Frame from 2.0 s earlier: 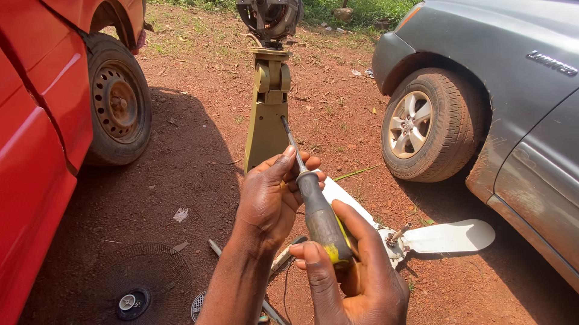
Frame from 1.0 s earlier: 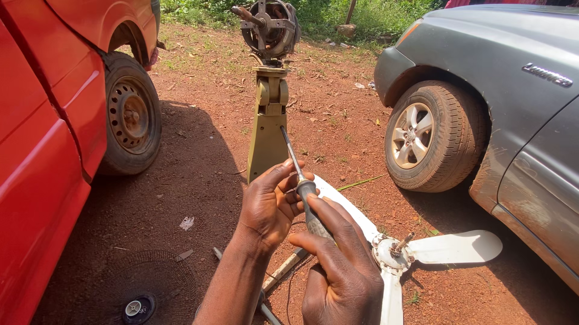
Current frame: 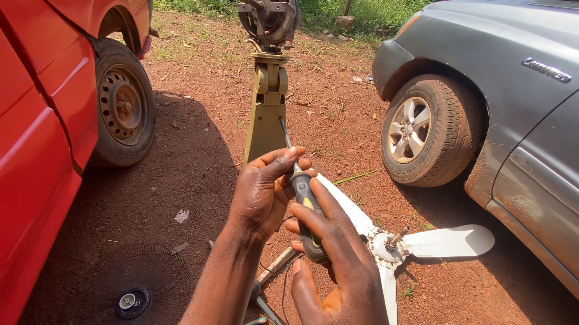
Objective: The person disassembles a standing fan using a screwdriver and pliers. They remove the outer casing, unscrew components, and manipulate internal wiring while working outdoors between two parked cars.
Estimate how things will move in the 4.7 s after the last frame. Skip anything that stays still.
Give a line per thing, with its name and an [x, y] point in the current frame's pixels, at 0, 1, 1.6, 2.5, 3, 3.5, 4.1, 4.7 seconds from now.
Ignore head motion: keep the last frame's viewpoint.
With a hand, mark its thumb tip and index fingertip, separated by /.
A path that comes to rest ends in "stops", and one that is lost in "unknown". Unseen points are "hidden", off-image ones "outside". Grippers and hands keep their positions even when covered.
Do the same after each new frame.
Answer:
black and yellow screwdriver: [301, 184] [300, 184] [296, 186] [314, 180] [311, 183] [308, 185] [305, 183] [311, 185]
left hand: [290, 156]/[302, 151] [278, 148]/[285, 160] [275, 148]/[297, 146] [291, 146]/[303, 158] [287, 153]/[307, 154] [286, 157]/[305, 146] [286, 156]/[301, 152] [292, 159]/[300, 147]
right hand: [307, 265]/[297, 212] [304, 253]/[306, 222] [291, 258]/[312, 204] [319, 244]/[329, 207] [320, 245]/[329, 201] [312, 250]/[338, 198] [318, 258]/[326, 201] [308, 248]/[325, 192]

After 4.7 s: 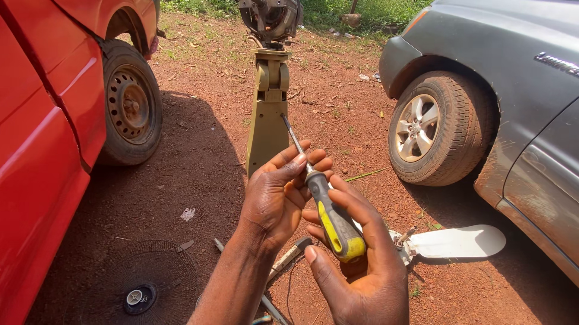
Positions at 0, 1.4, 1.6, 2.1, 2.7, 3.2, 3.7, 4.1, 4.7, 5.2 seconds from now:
black and yellow screwdriver: [318, 183] [322, 187] [327, 189] [320, 191] [343, 184] [355, 185] [369, 160] [307, 221] [212, 231] [189, 255]
small metal screw: hidden hidden hidden [279, 118] [279, 120] [279, 121] [261, 153] [236, 194] [179, 234] [167, 259]
left hand: [298, 157]/[306, 144] [270, 133]/[279, 110] [265, 133]/[278, 115] [262, 136]/[273, 119] [272, 136]/[271, 115] [266, 132]/[274, 122] [251, 154]/[255, 142] [225, 204]/[224, 194] [169, 238]/[179, 233] [144, 274]/[161, 266]
right hand: [315, 248]/[333, 191] [333, 250]/[330, 214] [341, 249]/[340, 216] [335, 252]/[330, 218] [362, 253]/[364, 215] [376, 253]/[381, 215] [376, 210]/[369, 180] [252, 213]/[252, 196] [182, 237]/[185, 236] [172, 258]/[172, 262]

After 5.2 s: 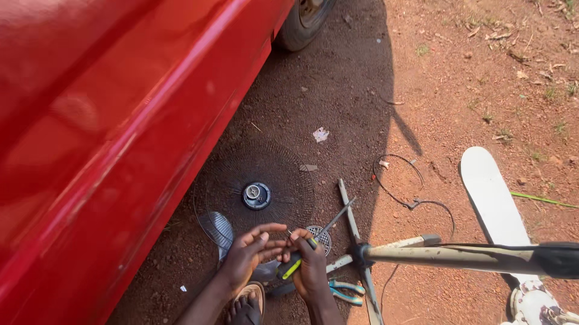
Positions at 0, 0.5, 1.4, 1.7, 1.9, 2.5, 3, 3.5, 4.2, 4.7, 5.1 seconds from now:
black and yellow screwdriver: [313, 242] [280, 218] [307, 233] [378, 312] outside outside outside outside outside [505, 322] [498, 313]
left hand: [264, 236]/[278, 231] [223, 213]/[240, 208] [226, 205]/[248, 199] [251, 223]/[289, 204] [336, 291]/[390, 260] [455, 313]/[454, 303] [477, 303]/[469, 306] [456, 297]/[452, 287] [446, 282]/[454, 282] [457, 282]/[464, 274] [462, 281]/[466, 278]
right hand: [296, 235]/[292, 238] [267, 215]/[265, 215] [294, 230]/[286, 218] [361, 309]/[336, 285] outside outside outside/[462, 313] outside/[470, 320] [501, 309]/[490, 303] [491, 298]/[487, 297] [488, 301]/[483, 299]

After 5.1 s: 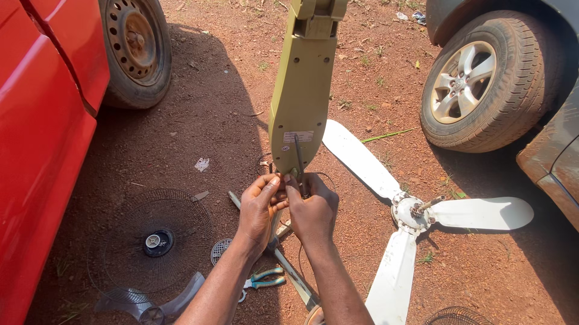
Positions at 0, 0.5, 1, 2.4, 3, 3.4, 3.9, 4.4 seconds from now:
black and yellow screwdriver: [303, 187] [304, 193] [311, 189] [320, 192] [310, 193] [317, 194] [323, 191] [321, 191]
right hand: [290, 181]/[293, 183] [304, 172]/[284, 184] [287, 178]/[290, 180] [304, 181]/[300, 177] [294, 182]/[299, 175] [305, 172]/[293, 185] [308, 180]/[305, 176] [298, 181]/[303, 170]

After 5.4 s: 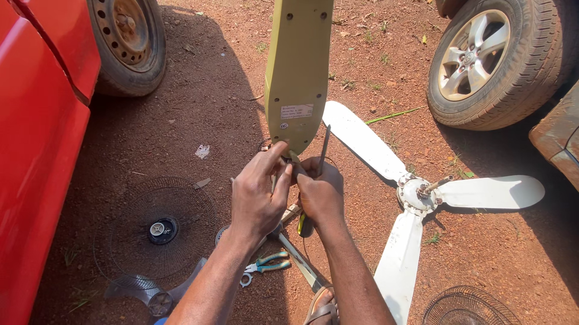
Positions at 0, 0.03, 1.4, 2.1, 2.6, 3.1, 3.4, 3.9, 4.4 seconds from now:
black and yellow screwdriver: [318, 176] [322, 173] [325, 182] [322, 181] [320, 181] [322, 179] [316, 182] [313, 179] [302, 183]
olive plastic wing knob: [292, 156] [293, 156] [297, 157] [301, 157] [294, 152] [292, 155] [284, 158] [286, 158] [279, 158]
left hand: [288, 171]/[284, 151] [286, 172]/[285, 154] [286, 176]/[289, 156] [280, 172]/[284, 154] [282, 181]/[292, 171] [284, 177]/[285, 168] [270, 171]/[273, 153] [283, 179]/[282, 168] [275, 180]/[281, 170]
right hand: [292, 168]/[293, 177] [296, 165]/[295, 175] [299, 167]/[301, 156] [304, 165]/[308, 153] [301, 163]/[300, 150] [296, 159]/[298, 155] [302, 165]/[296, 161] [289, 166]/[287, 152] [285, 166]/[280, 155]

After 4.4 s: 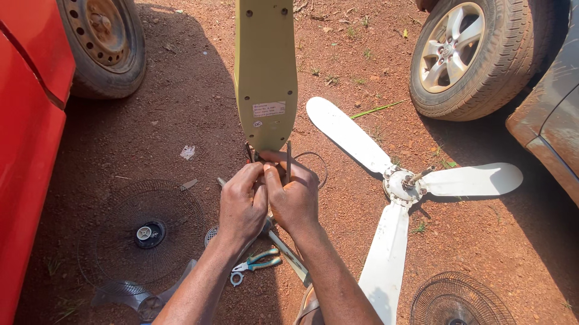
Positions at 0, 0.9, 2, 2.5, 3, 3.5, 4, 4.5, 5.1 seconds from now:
black and yellow screwdriver: [289, 181] [303, 177] [293, 182] [288, 185] [300, 177] [303, 177] [301, 181] stops
left hand: [262, 180]/[267, 169] [250, 173]/[256, 155] [258, 172]/[258, 161] [267, 178]/[272, 164] [261, 177]/[266, 161] [253, 179]/[258, 157] [251, 175]/[261, 158] [265, 181]/[271, 169] [264, 180]/[265, 156]
right hand: [271, 165]/[266, 154] [282, 161]/[283, 152] [277, 165]/[277, 152] [274, 169]/[275, 148] [276, 168]/[278, 154] [283, 166]/[284, 157] [282, 170]/[282, 152] [277, 169]/[273, 150] [277, 169]/[275, 151]

